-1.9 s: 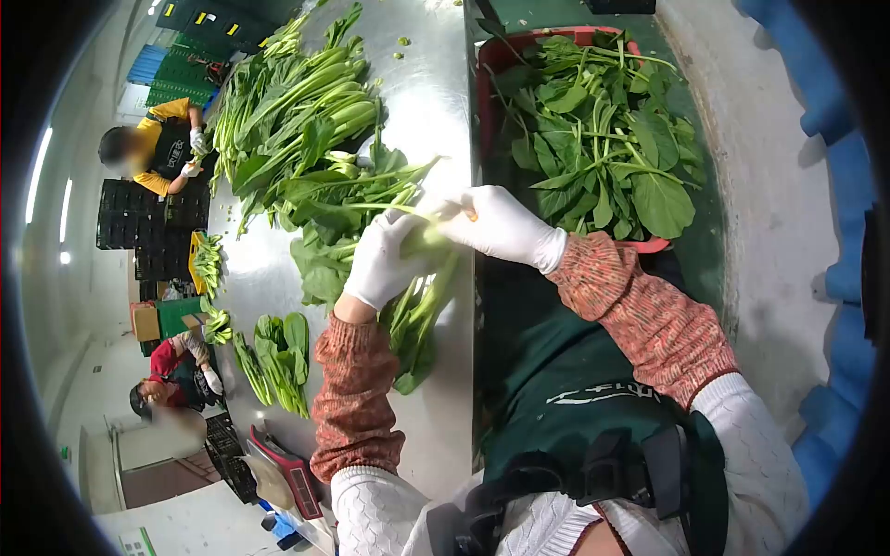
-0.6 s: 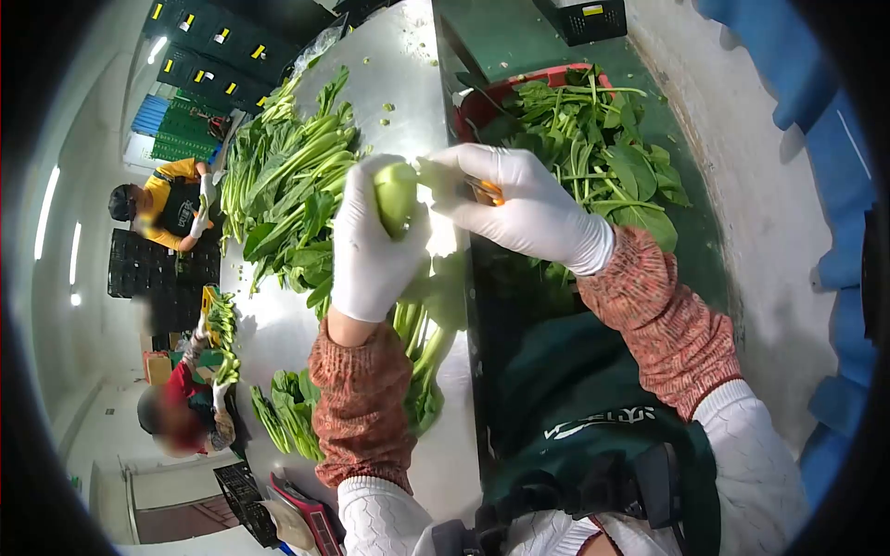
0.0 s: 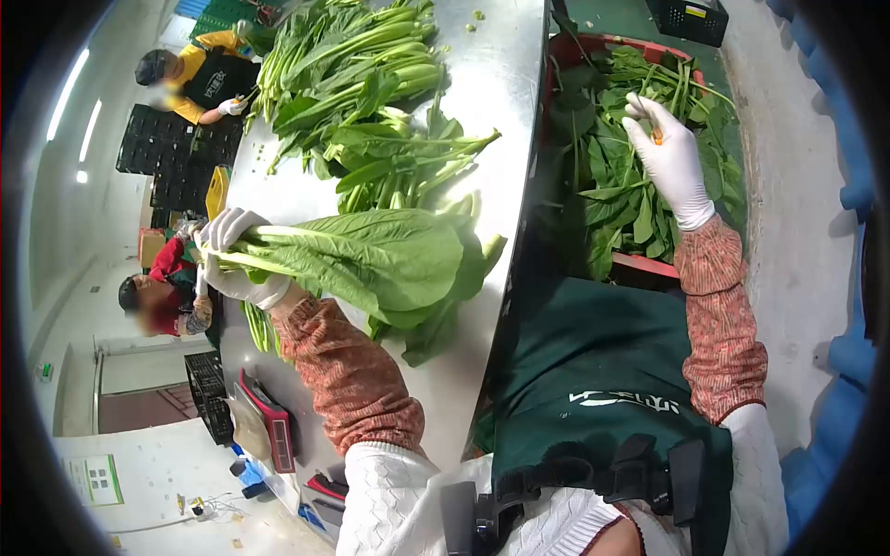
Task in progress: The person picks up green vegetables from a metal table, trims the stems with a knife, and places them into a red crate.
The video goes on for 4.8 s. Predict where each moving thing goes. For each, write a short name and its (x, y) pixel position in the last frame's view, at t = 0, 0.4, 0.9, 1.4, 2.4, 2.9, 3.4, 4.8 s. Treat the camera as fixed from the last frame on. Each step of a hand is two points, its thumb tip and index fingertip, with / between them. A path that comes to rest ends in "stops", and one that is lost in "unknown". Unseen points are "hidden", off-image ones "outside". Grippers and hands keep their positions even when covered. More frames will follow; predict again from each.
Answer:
orange-handled knife: (655, 132) (495, 190) (481, 167) (546, 142) (605, 123) (643, 122) (658, 109) (633, 210)
bunch of broad-leaved greens: (355, 257) (268, 313) (372, 291) (412, 211) (550, 138) (504, 142) (320, 178) (281, 308)
left hand: (203, 261)/(198, 244) (282, 282)/(272, 277) (379, 276)/(370, 266) (429, 195)/(425, 148) (577, 130)/(571, 96) (574, 115)/(574, 64) (222, 215)/(219, 189) (247, 360)/(263, 347)
right hand: (627, 123)/(632, 97) (499, 205)/(481, 179) (468, 193)/(461, 175) (495, 162)/(478, 131) (633, 131)/(624, 87) (609, 142)/(600, 84) (642, 103)/(643, 64) (622, 211)/(621, 196)

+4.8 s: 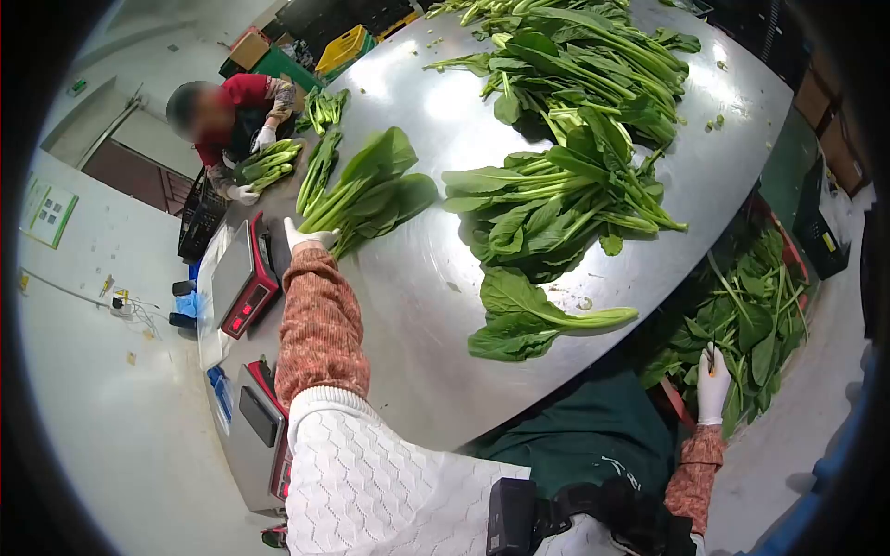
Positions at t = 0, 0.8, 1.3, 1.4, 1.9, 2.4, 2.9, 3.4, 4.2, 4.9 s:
orange-handled knife: (711, 363) (695, 368) (690, 369) hidden hidden hidden hidden hidden hidden hidden
left hand: (288, 216)/(312, 214) (338, 216)/(348, 214) (340, 206)/(355, 208) (351, 218)/(360, 218) (416, 295)/(395, 278) (438, 296)/(412, 278) (436, 295)/(413, 277) (434, 296)/(411, 279) (434, 296)/(413, 277) (513, 308)/(511, 288)
right hand: (705, 358)/(710, 345) (691, 364)/(695, 353) (686, 366)/(689, 355) (684, 368)/(688, 357) (681, 389)/(681, 385) (682, 388)/(681, 393) stops

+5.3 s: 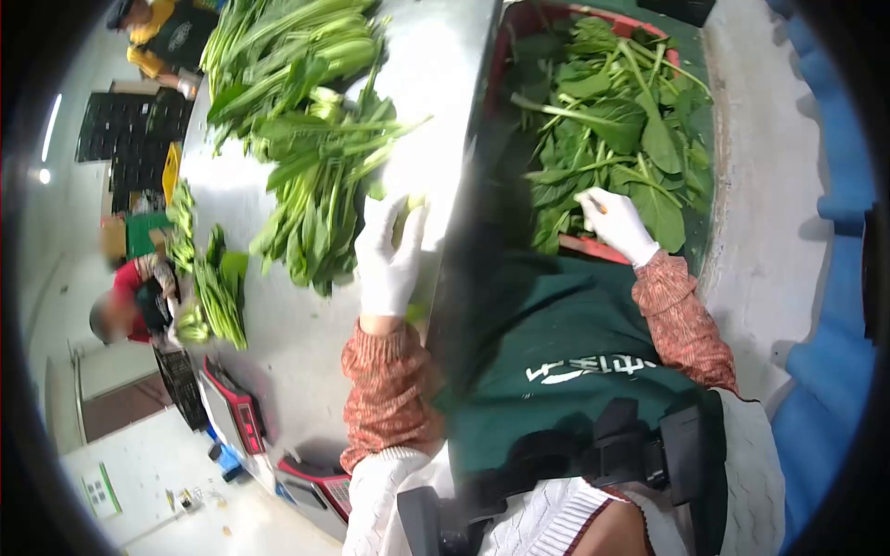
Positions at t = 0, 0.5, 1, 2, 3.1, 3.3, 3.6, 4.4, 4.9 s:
orange-handled knife: hidden hidden (527, 126) hidden (607, 179) (608, 176) (545, 136) (638, 101) (675, 96)
bunch of long-stemmed greens: (403, 229) (500, 151) (487, 222) (333, 231) (332, 208) (240, 239) (387, 157) (526, 156) (564, 123)
left hand: (421, 213)/(413, 198) (526, 116)/(524, 103) (510, 206)/(498, 192) (353, 214)/(320, 201) (346, 214)/(328, 213) (283, 201)/(270, 190) (415, 169)/(409, 121) (585, 135)/(569, 110) (589, 103)/(588, 95)
right hand: (583, 203)/(581, 204) (603, 111)/(595, 106) (513, 127)/(510, 119) (604, 145)/(616, 119) (595, 179)/(598, 163) (594, 174)/(592, 160) (552, 131)/(529, 92) (623, 97)/(617, 85) (634, 89)/(641, 74)

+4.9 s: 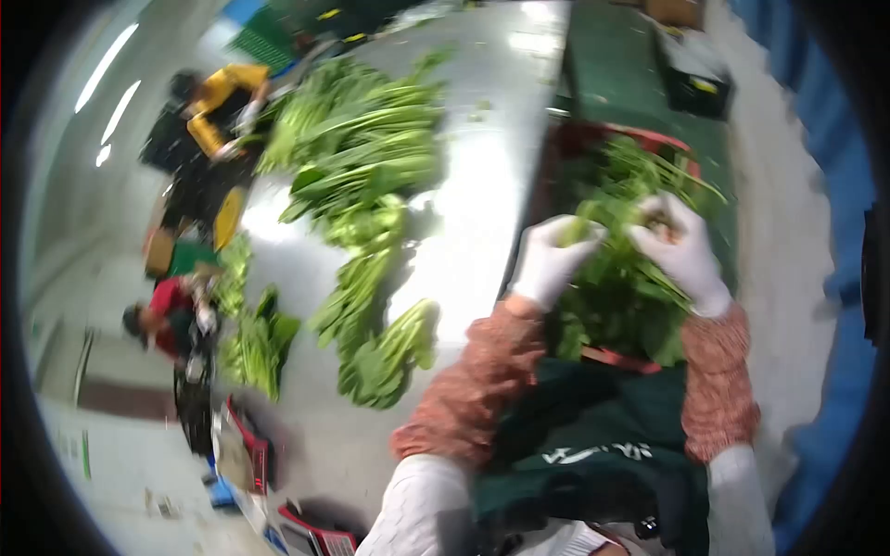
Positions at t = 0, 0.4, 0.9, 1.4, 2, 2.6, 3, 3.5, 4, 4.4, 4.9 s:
orange-handled knife: (665, 231) (651, 231) (619, 268) (647, 269) (561, 332) (597, 315) (570, 348) (561, 330) (599, 311) hidden hidden
bunch of long-stemmed greens: (584, 250) (608, 261) (584, 310) (573, 314) (529, 302) (550, 308) (524, 333) (425, 333) (278, 352) stops
left hand: (599, 241)/(599, 233) (630, 274)/(588, 209) (603, 335)/(602, 270) (580, 307)/(580, 292) (495, 271)/(496, 254) (553, 314)/(532, 269) (510, 306)/(526, 280) (395, 324)/(403, 306) (270, 358)/(286, 365) (318, 377)/(306, 377) (324, 376)/(312, 376)
right hand: (632, 229)/(639, 214) (621, 243)/(630, 230) (582, 286)/(593, 276) (613, 268)/(607, 252) (557, 338)/(544, 286) (578, 330)/(563, 304) (531, 377)/(531, 311) (533, 347)/(537, 298) (587, 309)/(587, 291) (611, 324)/(613, 317) (615, 336)/(617, 325)

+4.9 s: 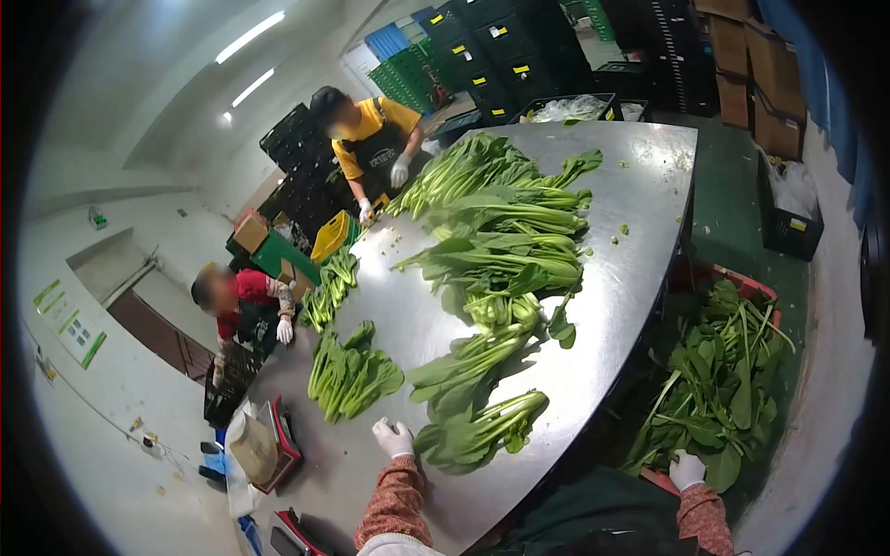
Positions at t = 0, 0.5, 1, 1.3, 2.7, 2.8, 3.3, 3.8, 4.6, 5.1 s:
orange-handled knife: hidden hidden hidden hidden (691, 373) (699, 370) (746, 359) (744, 353) hidden hidden
thick head of leafy greens: (481, 430) (481, 430) (481, 430) (481, 430) (634, 395) (653, 400) (706, 386) (687, 398) (576, 402) (550, 413)
left hand: (398, 424)/(386, 419) (397, 424)/(387, 420) (397, 424)/(389, 421) (385, 415)/(376, 411) (656, 378)/(661, 358) (671, 383)/(678, 361) (720, 378)/(719, 345) (693, 380)/(701, 371) (585, 409)/(588, 392) (568, 407)/(567, 398)
right hand: (673, 464)/(678, 455) (671, 465)/(678, 455) (672, 465)/(678, 456) (671, 464)/(678, 455) (699, 375)/(700, 348) (710, 373)/(712, 346) (725, 368)/(731, 353) (724, 357)/(720, 364) (710, 390)/(717, 367) (685, 434)/(683, 422)

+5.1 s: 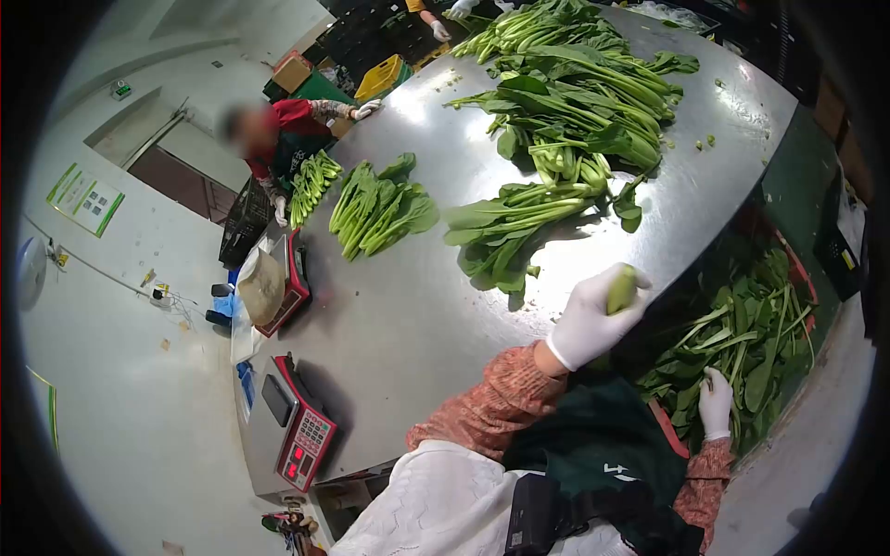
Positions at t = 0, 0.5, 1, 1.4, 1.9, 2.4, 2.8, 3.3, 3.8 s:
thick head of leafy greens: (619, 295) (481, 282) (388, 216) (401, 224) stops
left hand: (640, 295)/(640, 283) (434, 249)/(455, 256) (361, 212)/(385, 222) (436, 280)/(431, 280) (521, 106)/(525, 43) (380, 361)/(392, 350) (467, 399)/(440, 371) stops
right hand: (708, 383)/(710, 370) (700, 397)/(699, 388) (698, 398)/(696, 392) (684, 415)/(686, 407) stops

